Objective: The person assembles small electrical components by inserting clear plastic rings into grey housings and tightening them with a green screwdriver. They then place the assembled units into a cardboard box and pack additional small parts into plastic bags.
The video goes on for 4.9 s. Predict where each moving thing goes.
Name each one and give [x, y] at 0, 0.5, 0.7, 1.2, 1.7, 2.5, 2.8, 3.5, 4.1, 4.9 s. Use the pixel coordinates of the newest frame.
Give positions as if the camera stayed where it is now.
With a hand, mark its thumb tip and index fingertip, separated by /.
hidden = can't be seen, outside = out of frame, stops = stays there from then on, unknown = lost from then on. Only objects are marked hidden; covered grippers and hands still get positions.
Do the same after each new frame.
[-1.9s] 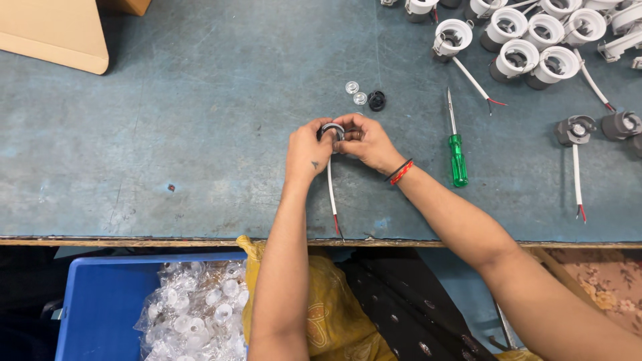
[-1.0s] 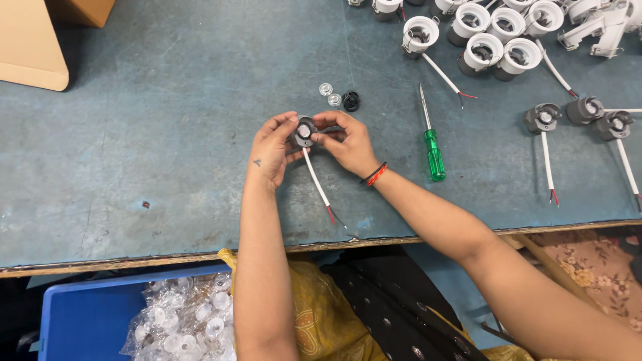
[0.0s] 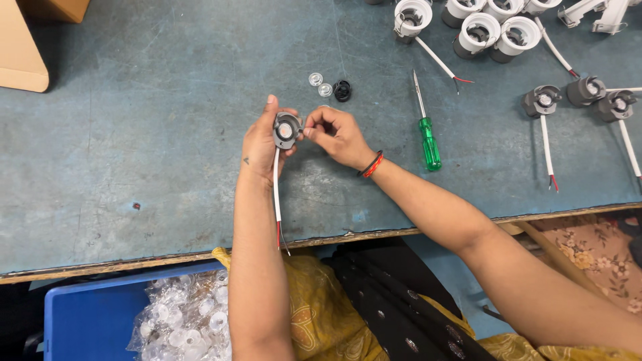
grey housing with white cable: [287, 130] [280, 129] [281, 129] [281, 130] [283, 123] [289, 132] [281, 128] [248, 121] [300, 122] [261, 132]
green-handled screwdriver: [426, 125] [426, 125] [426, 125] [426, 125] [426, 125] [432, 157] [385, 170] [315, 147] [325, 151] [331, 142]
left hand: [269, 96]/[292, 113] [268, 96]/[287, 111] [269, 96]/[288, 111] [271, 96]/[288, 112] [267, 92]/[284, 102] [279, 97]/[292, 106] [269, 94]/[284, 106] [221, 90]/[243, 100] [283, 88]/[300, 106] [225, 99]/[254, 110]
right hand: [307, 132]/[308, 131] [310, 129]/[312, 129] [310, 129]/[311, 129] [320, 115]/[321, 113] [426, 145]/[447, 113] [442, 176]/[441, 144] [388, 186]/[390, 167] [321, 156]/[315, 137] [307, 157]/[320, 153] [325, 154]/[329, 142]

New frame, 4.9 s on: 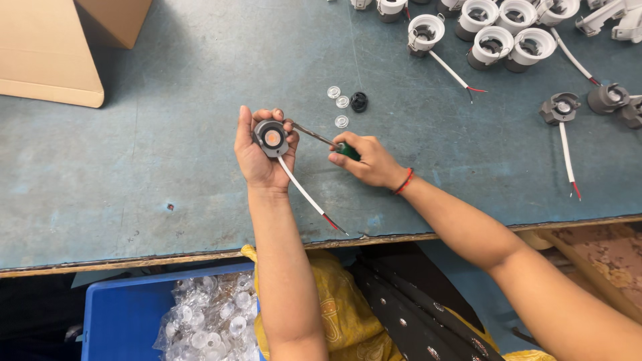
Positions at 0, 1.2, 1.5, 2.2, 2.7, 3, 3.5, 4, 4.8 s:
grey housing with white cable: [271, 137] [374, 149] [487, 127] [524, 115] stops
green-handled screwdriver: [334, 145] [445, 129] stops
left hand: [240, 109]/[265, 118] [357, 126]/[375, 131] [333, 113]/[348, 117] [241, 117]/[256, 113] [232, 120]/[246, 113] [235, 114]/[248, 108] [248, 112]/[260, 109] [243, 116]/[256, 111] [233, 119]/[247, 114]
right hand: [330, 157]/[333, 147] [367, 157]/[370, 137] [472, 140]/[488, 117] [372, 271]/[372, 265] [383, 252]/[386, 248] [385, 250]/[389, 245] [385, 237]/[389, 231] [387, 226]/[391, 218] [397, 240]/[401, 229]

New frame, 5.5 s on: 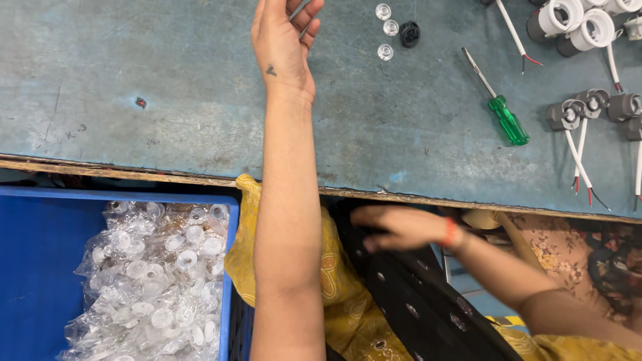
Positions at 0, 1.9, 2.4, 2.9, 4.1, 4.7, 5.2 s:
right hand: [372, 255]/[356, 234] [297, 78]/[287, 56] [289, 76]/[277, 54] [291, 76]/[283, 57] [297, 83]/[289, 64] stops

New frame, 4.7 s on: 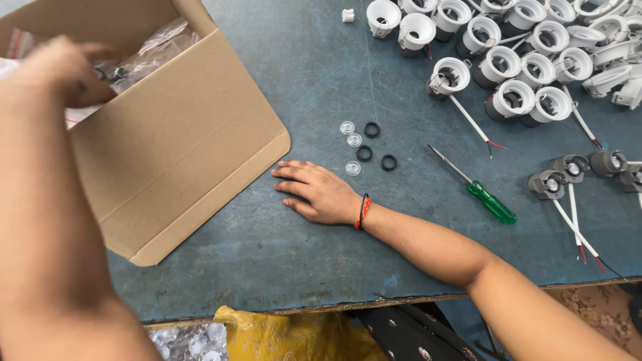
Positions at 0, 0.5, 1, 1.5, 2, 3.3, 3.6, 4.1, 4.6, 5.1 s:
bunch of clear zip bags of parts: [110, 78] [98, 52] [188, 102] [281, 151] [253, 165] stops
small clear zip bag: hidden hidden hidden hidden [339, 148] [366, 213] [386, 199] [353, 135] [372, 142] [211, 173]
left hand: [102, 80]/[105, 61] [128, 92]/[130, 71] [199, 129]/[202, 97] [273, 152]/[271, 139] [338, 164]/[316, 143] [366, 197]/[365, 173] [366, 201]/[366, 195] [331, 153]/[336, 159] [344, 150]/[343, 157] [185, 163]/[198, 160]
right hand: [286, 205]/[278, 189] [285, 205]/[277, 189] [310, 162]/[301, 153] [358, 169]/[357, 151] [359, 160]/[354, 153] [378, 195]/[376, 198] [394, 191]/[396, 204] [372, 148]/[364, 158] [380, 143]/[368, 144] [352, 169]/[351, 160]

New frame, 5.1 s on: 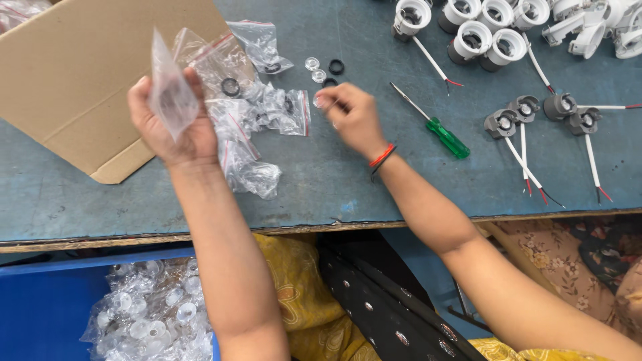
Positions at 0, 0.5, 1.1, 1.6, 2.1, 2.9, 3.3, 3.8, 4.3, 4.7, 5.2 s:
small clear zip bag: [281, 110] [272, 123] [293, 108] [323, 123] [337, 137] [341, 136] [349, 135] [348, 77] [358, 65] [344, 84] [223, 207]
left hand: [143, 77]/[157, 76] [255, 83]/[240, 77] [320, 118]/[298, 94] [316, 96]/[310, 93] [325, 114]/[333, 88] [319, 114]/[328, 88] [329, 119]/[333, 103] [312, 93]/[311, 90] [288, 99]/[280, 93] [189, 200]/[164, 208] [226, 168]/[205, 161]
right hand: [319, 104]/[318, 96] [297, 134]/[296, 115] [342, 94]/[327, 95] [326, 115]/[324, 117] [328, 111]/[333, 104] [341, 117]/[335, 105] [348, 118]/[342, 110] [364, 83]/[343, 82] [350, 76]/[343, 82] [351, 79]/[342, 81] [225, 193]/[219, 171]

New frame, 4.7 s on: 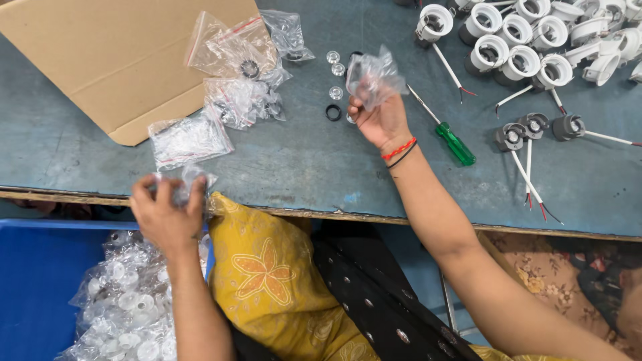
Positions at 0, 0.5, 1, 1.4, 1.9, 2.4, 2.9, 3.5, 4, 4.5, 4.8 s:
small clear zip bag: [375, 78] [262, 170] hidden hidden hidden hidden hidden hidden hidden hidden hidden
crumpled empty clear zip bags: [189, 142] [189, 142] [172, 169] [193, 161] [258, 91] [308, 141] [312, 141] [336, 101] [322, 136] [324, 131] [326, 133]
small clear zip bag: hidden hidden hidden hidden [313, 118] [325, 129] [326, 133] [337, 124] [351, 136] [332, 93] [329, 83]
left hand: [205, 178]/[180, 183] [248, 148]/[231, 138] [144, 165]/[122, 167] [195, 152]/[156, 141] [283, 92]/[252, 66] [315, 101]/[310, 101] [323, 100]/[321, 103] [333, 122]/[356, 94] [326, 109]/[328, 101] [314, 95]/[329, 95] [319, 91]/[334, 94]
right hand: [375, 80]/[366, 81] [245, 173]/[243, 149] [216, 140]/[231, 139] [211, 172]/[213, 148] [325, 107]/[321, 104] [333, 125]/[324, 112] [327, 125]/[331, 114] [342, 130]/[347, 126] [381, 106]/[378, 107] [363, 87]/[356, 95] [364, 91]/[359, 94]

